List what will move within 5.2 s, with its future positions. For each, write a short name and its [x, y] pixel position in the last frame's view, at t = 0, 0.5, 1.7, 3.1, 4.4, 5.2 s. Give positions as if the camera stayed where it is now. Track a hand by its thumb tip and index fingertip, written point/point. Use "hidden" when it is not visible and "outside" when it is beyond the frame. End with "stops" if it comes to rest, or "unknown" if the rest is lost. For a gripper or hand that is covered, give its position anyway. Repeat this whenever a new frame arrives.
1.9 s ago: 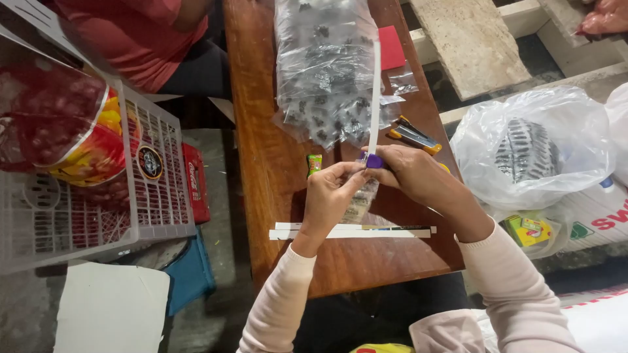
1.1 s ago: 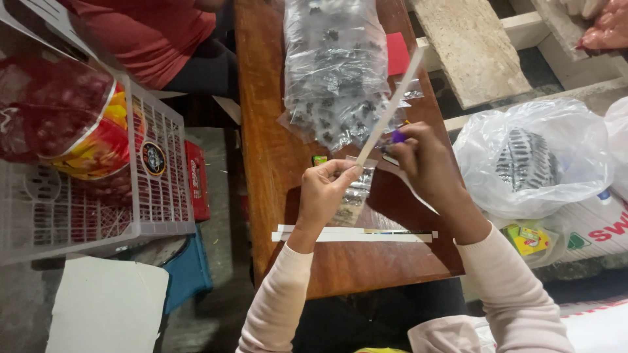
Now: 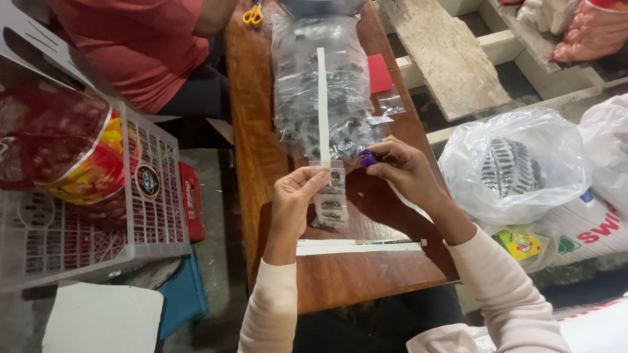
purple stapler: [374, 159] [377, 156] [381, 164] [388, 162] [382, 186] [377, 185]
white cardboard strip with attached sachets: [326, 163] [327, 165] [343, 163] [371, 169] stops
left hand: [326, 172]/[325, 171] [331, 171]/[331, 170] [348, 178]/[343, 172] [368, 190]/[369, 182] [363, 189]/[365, 181] [362, 189]/[362, 182]
right hand: [363, 172]/[364, 153] [360, 176]/[365, 139] [374, 184]/[371, 150] [372, 179]/[378, 151] [365, 207]/[367, 178] [359, 200]/[370, 184]

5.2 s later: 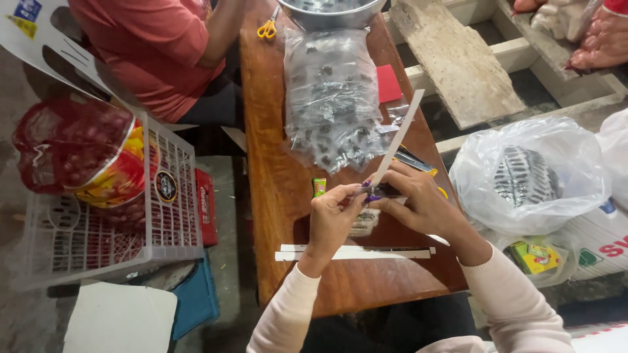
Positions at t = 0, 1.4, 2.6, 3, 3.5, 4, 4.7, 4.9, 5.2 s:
purple stapler: [383, 191] [366, 214] [392, 219] stops
white cardboard strip with attached sachets: [377, 180] [268, 157] [245, 161] [295, 161] [311, 162] [356, 179] [372, 176] [371, 176] [369, 171]
small clear sachet of dark spice: hidden hidden [345, 188] [345, 187] [350, 180] [386, 159] [374, 194] [373, 194] [370, 190]
left hand: [368, 196]/[368, 188] [273, 166]/[271, 159] [250, 169]/[247, 163] [299, 170]/[294, 161] [312, 172]/[308, 164] [361, 190]/[356, 178] [377, 206]/[372, 188] [375, 204]/[371, 187] [381, 211]/[373, 185]
right hand: [364, 205]/[375, 190] [363, 227]/[374, 198] [368, 175]/[367, 169] [348, 202]/[365, 175] [349, 198]/[354, 183] [396, 158]/[391, 161] [371, 182]/[372, 171] [371, 181]/[373, 169] [365, 176]/[367, 167]

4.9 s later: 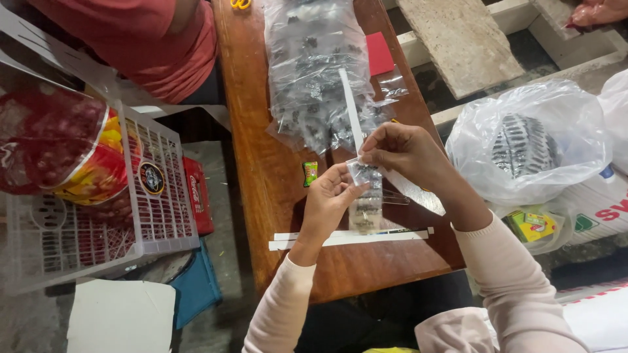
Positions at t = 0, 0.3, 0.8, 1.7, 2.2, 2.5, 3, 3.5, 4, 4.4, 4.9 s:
purple stapler: [395, 198] [395, 198] [395, 198] [395, 198] [395, 198] [395, 198] [395, 198] [395, 198] [395, 198] [395, 198] [374, 182]
white cardboard strip with attached sachets: [361, 154] [359, 149] [353, 153] [355, 154] [354, 155] [354, 155] [348, 156] [351, 156] [347, 156] [346, 156] [337, 157]
small clear sachet of dark spice: [364, 174] [360, 170] [356, 172] [355, 173] [357, 173] [356, 173] [352, 172] [354, 172] [352, 170] [351, 170] [345, 169]
left hand: [367, 184]/[362, 166] [373, 191]/[364, 163] [354, 173]/[350, 164] [329, 153]/[352, 156] [354, 167]/[355, 162] [357, 170]/[355, 164] [352, 166]/[349, 161] [354, 170]/[351, 164] [351, 167]/[349, 162] [351, 166]/[348, 161] [341, 161]/[338, 158]
right hand: [362, 160]/[363, 147] [355, 154]/[357, 145] [355, 156]/[355, 146] [356, 160]/[358, 161] [354, 158]/[357, 160] [354, 157]/[357, 159] [360, 146]/[357, 155] [358, 155]/[360, 158] [365, 162]/[366, 162] [368, 160]/[366, 161] [378, 196]/[379, 177]

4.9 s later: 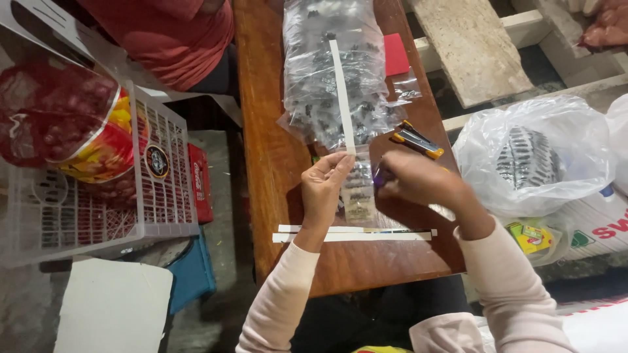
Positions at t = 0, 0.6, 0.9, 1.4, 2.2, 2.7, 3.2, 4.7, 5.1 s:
purple stapler: [383, 179] [403, 157] [395, 168] [389, 167] [398, 165] [398, 165] [371, 193] [396, 197] [396, 197]
white cardboard strip with attached sachets: [350, 151] [368, 153] [376, 157] [370, 176] [381, 156] [366, 154] [275, 137] [326, 146] [335, 146]
small clear sachet of dark spice: [357, 164] [371, 169] hidden hidden hidden hidden hidden hidden hidden
left hand: [354, 156]/[351, 153] [371, 167]/[368, 160] [374, 170]/[372, 164] [371, 170]/[371, 165] [367, 171]/[370, 163] [368, 167]/[367, 159] [283, 145]/[284, 151] [328, 154]/[330, 154] [336, 157]/[337, 156]
right hand: [386, 194]/[388, 176] [386, 178]/[384, 141] [377, 191]/[377, 156] [371, 190]/[377, 163] [370, 182]/[375, 161] [377, 185]/[382, 153] [366, 214]/[374, 174] [379, 137]/[388, 137] [376, 154]/[384, 158]

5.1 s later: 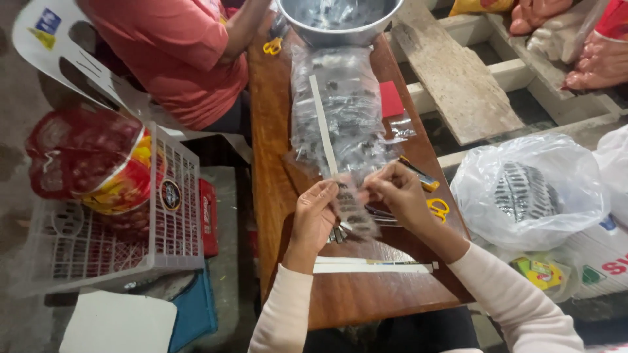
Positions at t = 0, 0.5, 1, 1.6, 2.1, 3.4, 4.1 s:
white cardboard strip with attached sachets: [335, 174] [352, 180] [353, 182] [366, 188] [364, 189] [375, 184] [365, 184]
small clear sachet of dark spice: hidden hidden hidden [385, 168] [379, 179] [375, 190] [366, 193]
left hand: [336, 183]/[337, 182] [350, 190]/[351, 188] [352, 192]/[351, 192] [367, 196]/[365, 192] [366, 196]/[365, 191] [381, 211]/[374, 194] [367, 198]/[365, 192]
right hand: [372, 180]/[379, 184] [368, 191]/[365, 182] [369, 189]/[368, 184] [388, 157]/[389, 157] [381, 164]/[381, 164] [370, 180]/[375, 171] [362, 186]/[364, 178]

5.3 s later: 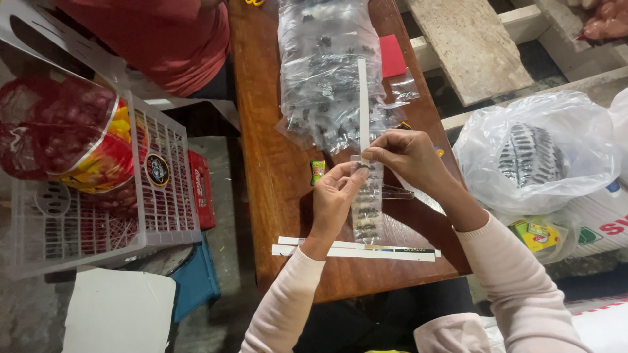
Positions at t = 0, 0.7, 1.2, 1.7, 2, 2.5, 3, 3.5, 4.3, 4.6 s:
purple stapler: [396, 193] [396, 193] [395, 172] [393, 148] [393, 162] [388, 168] [392, 168] [390, 170] hidden hidden
white cardboard strip with attached sachets: [365, 155] [361, 157] [355, 157] [362, 158] [366, 160] [375, 162] [375, 161] [372, 162] [327, 149] [331, 146]
left hand: [367, 174]/[363, 166] [363, 170]/[360, 165] [358, 166]/[355, 161] [363, 169]/[360, 162] [366, 172]/[365, 166] [368, 176]/[369, 168] [365, 177]/[368, 168] [368, 175]/[370, 167] [330, 154]/[330, 154] [328, 152]/[327, 146]
right hand: [363, 155]/[366, 156] [370, 157]/[370, 154] [379, 211]/[378, 176] [392, 167]/[382, 136] [380, 182]/[373, 149] [371, 186]/[380, 168] [374, 183]/[389, 168] [373, 183]/[382, 162] [353, 186]/[342, 157] [346, 190]/[338, 162]

